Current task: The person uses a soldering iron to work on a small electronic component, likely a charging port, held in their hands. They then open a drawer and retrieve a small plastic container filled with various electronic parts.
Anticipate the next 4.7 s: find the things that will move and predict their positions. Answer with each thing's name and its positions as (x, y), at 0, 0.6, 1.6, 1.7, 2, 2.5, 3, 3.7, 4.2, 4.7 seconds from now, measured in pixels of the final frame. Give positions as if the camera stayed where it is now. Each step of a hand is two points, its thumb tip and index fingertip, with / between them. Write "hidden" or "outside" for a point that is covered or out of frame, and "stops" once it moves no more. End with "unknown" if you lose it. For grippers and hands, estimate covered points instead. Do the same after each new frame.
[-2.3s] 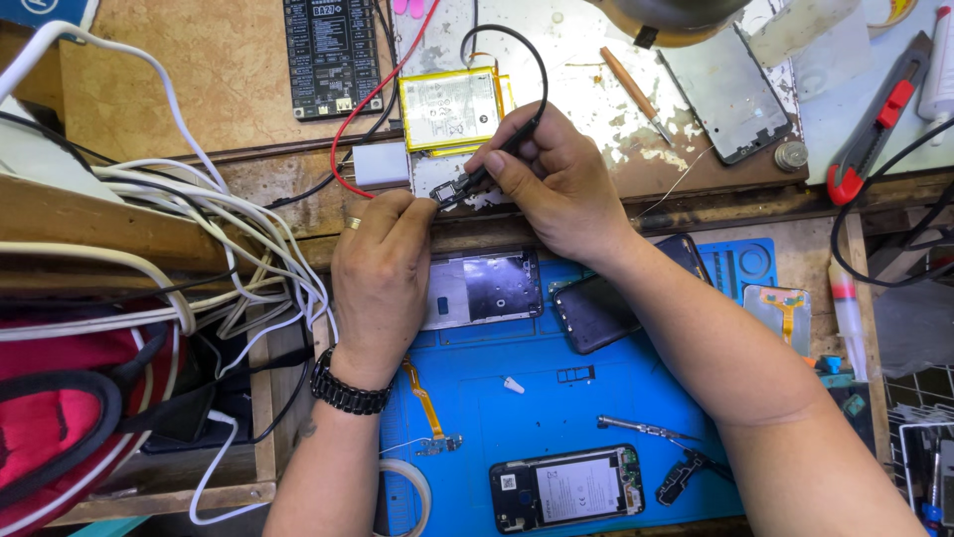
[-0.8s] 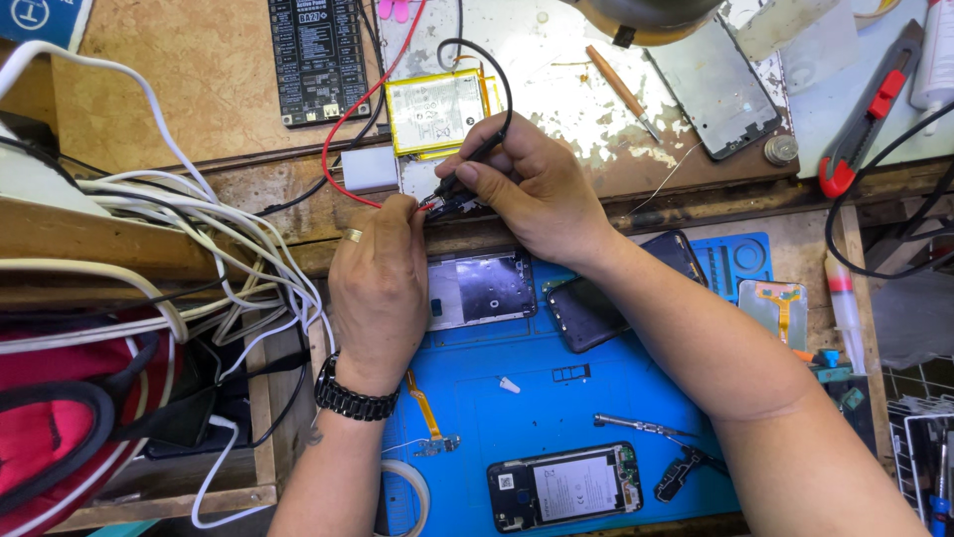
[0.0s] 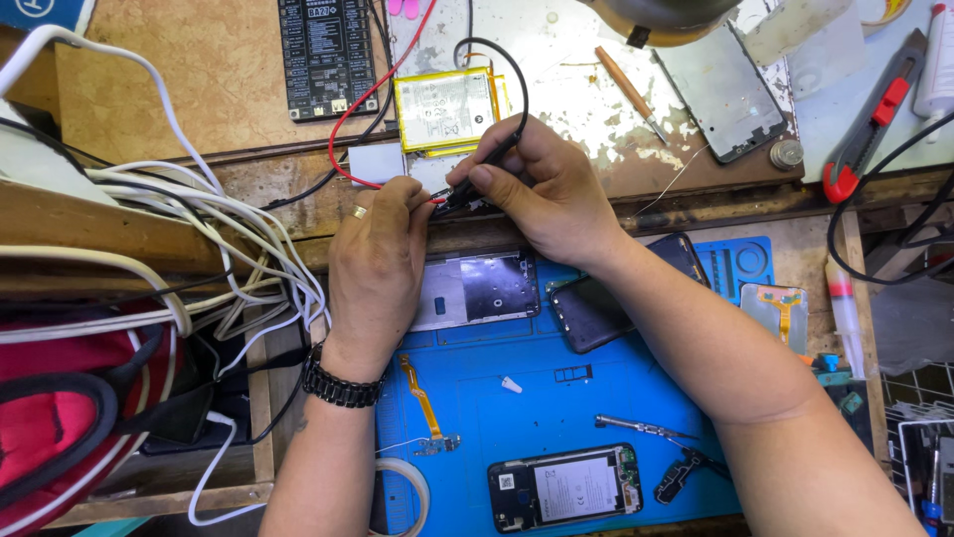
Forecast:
black test probe with cable: (489, 161) (495, 163) (478, 150) (476, 148) (471, 144) (483, 154) (483, 156) (485, 155) (486, 155) (499, 150)
left hand: (427, 208)/(417, 186) (440, 208)/(429, 189) (358, 210)/(355, 206) (366, 210)/(355, 207) (405, 209)/(394, 199) (427, 200)/(419, 188) (432, 199)/(421, 185) (431, 200)/(425, 188) stops
right hand: (480, 174)/(479, 155) (485, 182)/(482, 165) (421, 187)/(413, 160) (420, 185)/(413, 163) (455, 169)/(452, 160) (473, 171)/(470, 158) (472, 173)/(469, 159) (473, 174)/(470, 159) (475, 173)/(474, 159) (484, 164)/(486, 152)

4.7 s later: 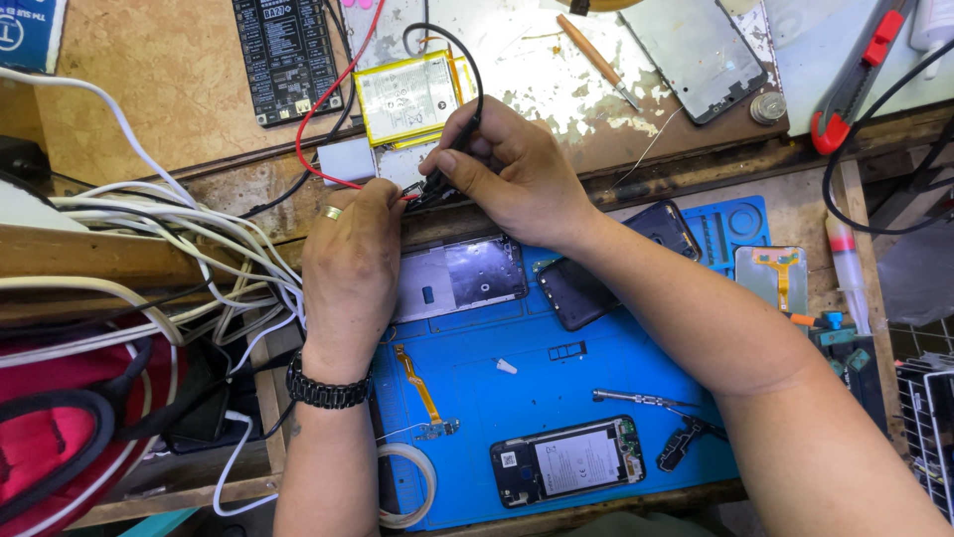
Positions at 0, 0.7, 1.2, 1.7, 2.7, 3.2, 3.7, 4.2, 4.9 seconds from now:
black test probe with cable: (458, 145) (447, 152) (459, 126) (458, 100) (458, 104) (458, 106) (466, 108) (468, 55) outside
red test probe with cable: (398, 197) (395, 195) (360, 189) (370, 184) (378, 178) (377, 172) (377, 176) (339, 188) (309, 183)
left hand: (399, 206)/(391, 190) (397, 203)/(393, 188) (385, 196)/(381, 176) (415, 192)/(413, 179) (418, 188)/(401, 188) (413, 185)/(407, 185) (418, 171)/(409, 172) (399, 155)/(391, 156) (334, 154)/(328, 149)
right hand: (443, 161)/(446, 148) (435, 170)/(435, 156) (445, 133)/(447, 123) (445, 105)/(448, 94) (438, 112)/(438, 102) (434, 114)/(437, 103) (434, 111)/(438, 102) (486, 87)/(472, 53) outside

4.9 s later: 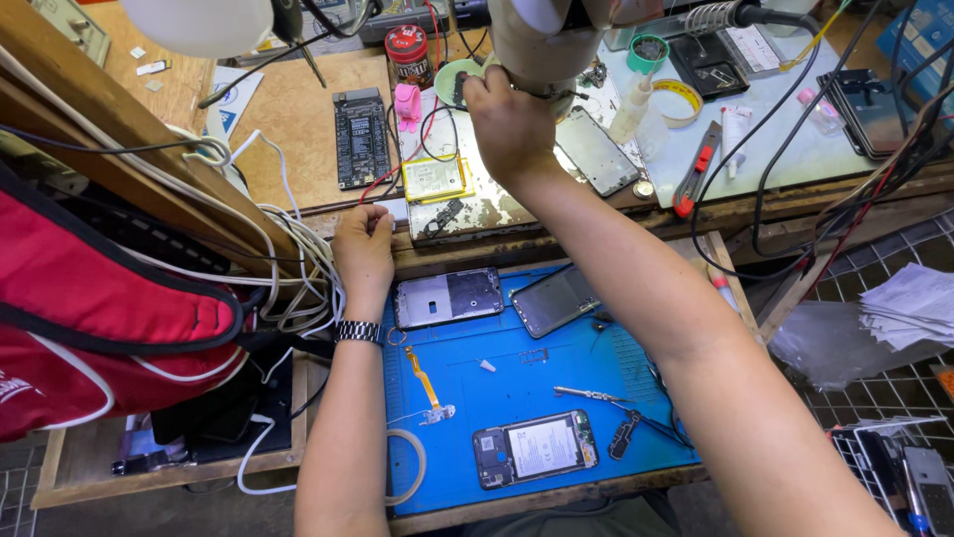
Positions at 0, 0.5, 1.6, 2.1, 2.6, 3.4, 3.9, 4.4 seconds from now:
black test probe with cable: (459, 107) (453, 95) (435, 202) (430, 204) (433, 203) (441, 218) (442, 222) (438, 237)
red test probe with cable: (373, 216) (374, 229) (396, 233) stops
left hand: (390, 201)/(387, 199) (397, 220)/(394, 219) (433, 235)/(423, 224) stops
right hand: (471, 87)/(473, 90) (476, 84)/(478, 81) (442, 224)/(439, 221) (437, 223)/(436, 220) (441, 224)/(437, 221) (439, 226)/(434, 218) (446, 229)/(441, 220) (460, 240)/(438, 229)

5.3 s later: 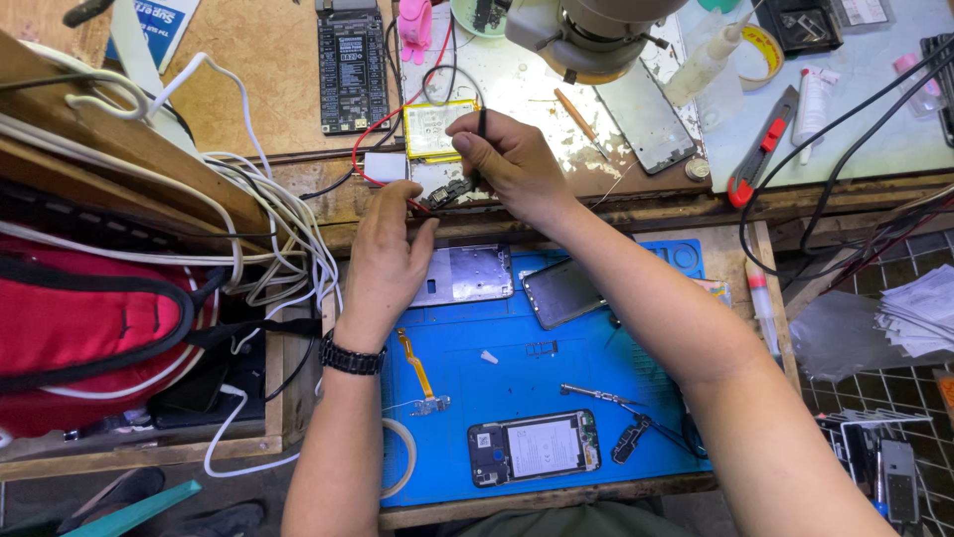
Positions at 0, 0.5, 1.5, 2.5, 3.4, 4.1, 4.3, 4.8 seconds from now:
black test probe with cable: (479, 142) (476, 152) (473, 159) (472, 159) (476, 159) (473, 165) stops
left hand: (431, 222)/(417, 192) (425, 206)/(425, 196) (426, 202)/(426, 196) (426, 204)/(426, 199) (427, 204)/(426, 198) (426, 205)/(428, 199) stops
right hand: (459, 140)/(452, 141) (460, 164)/(465, 161) (459, 172)/(464, 167) (457, 175)/(463, 169) (459, 174)/(465, 169) (459, 175)/(467, 171) (460, 176)/(466, 173) (459, 179)/(471, 179)

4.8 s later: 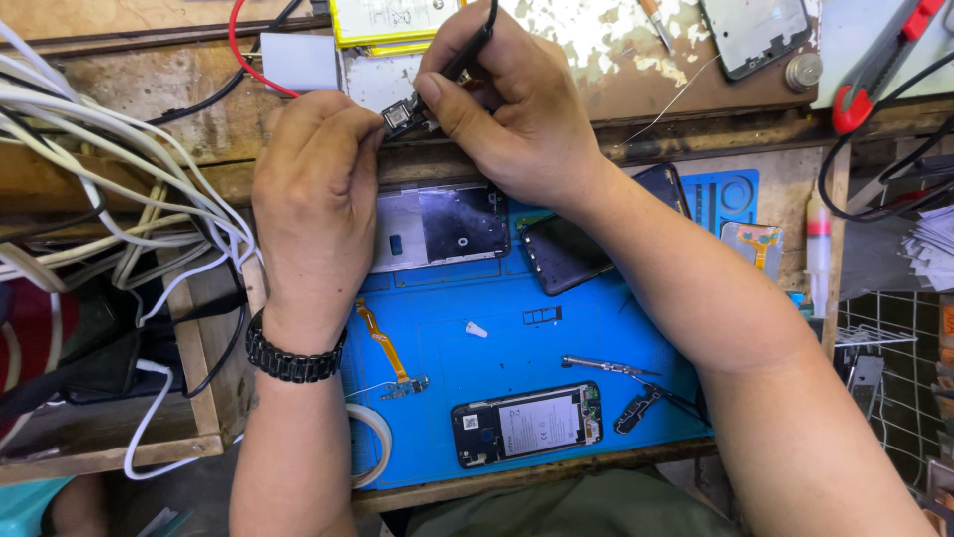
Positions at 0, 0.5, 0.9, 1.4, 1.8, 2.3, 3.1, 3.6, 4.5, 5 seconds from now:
black test probe with cable: (459, 63) (459, 64) (460, 65) (462, 64) (460, 64) (459, 65) (465, 62) (465, 60) (443, 98) (421, 128)
red test probe with cable: (343, 118) (345, 119) (343, 119) (346, 119) (343, 122) (358, 134) (358, 137) (356, 137) (354, 127) (318, 127)
left hand: (369, 136)/(373, 132) (376, 133)/(373, 133) (370, 133)/(371, 129) (374, 132)/(371, 131) (366, 147)/(377, 128) (378, 159)/(387, 120) (379, 164)/(384, 120) (378, 163)/(384, 120) (354, 132)/(352, 130) (352, 138)/(345, 128)
right hand: (426, 82)/(446, 80) (422, 81)/(443, 85) (428, 84)/(442, 83) (429, 83)/(443, 85) (420, 83)/(442, 88) (420, 83)/(442, 87) (426, 83)/(447, 86) (428, 82)/(445, 81) (464, 112)/(438, 96) (454, 140)/(409, 113)

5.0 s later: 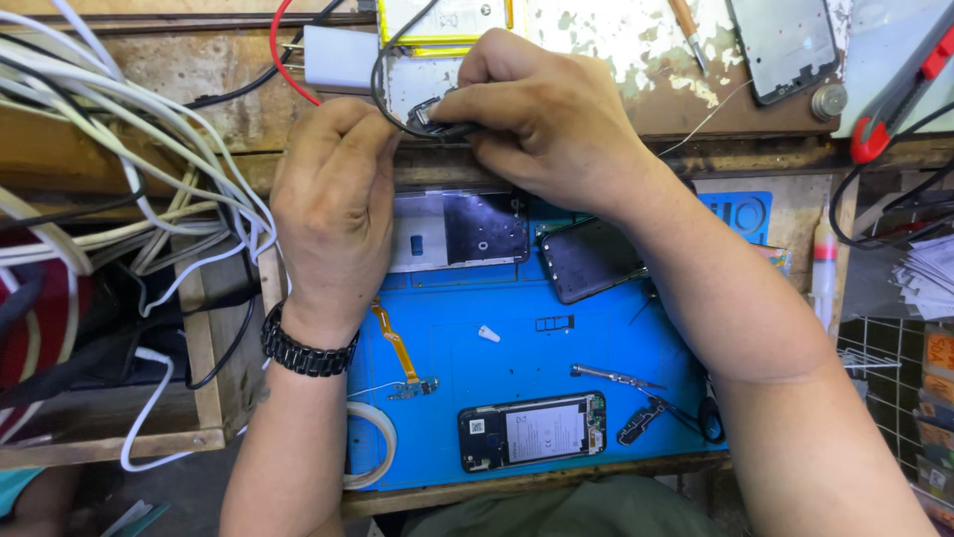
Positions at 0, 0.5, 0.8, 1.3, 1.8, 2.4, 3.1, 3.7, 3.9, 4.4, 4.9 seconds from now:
black test probe with cable: (455, 131) (469, 120) (470, 114) (473, 109) (475, 110) (498, 90) (494, 84) (534, 67) (510, 96) (506, 108) (503, 110)
red test probe with cable: (358, 124) (282, 110) (301, 111) (288, 112) (294, 120) (287, 113) (345, 126) (359, 117) (364, 120) stops
left hand: (388, 137)/(386, 127) (287, 112)/(284, 110) (311, 122)/(307, 108) (349, 129)/(345, 121) (336, 117)/(335, 128) (347, 114)/(338, 111) (385, 144)/(390, 114) (396, 134)/(404, 97) (398, 142)/(409, 99) (397, 148)/(408, 96) (398, 151)/(410, 92)
right hand: (485, 146)/(445, 115) (477, 134)/(435, 95) (463, 130)/(454, 102) (466, 122)/(453, 97) (469, 121)/(453, 99) (477, 96)/(456, 75) (468, 90)/(445, 65) (490, 86)/(479, 52) (480, 123)/(471, 94) (476, 124)/(466, 105) (478, 126)/(468, 107)

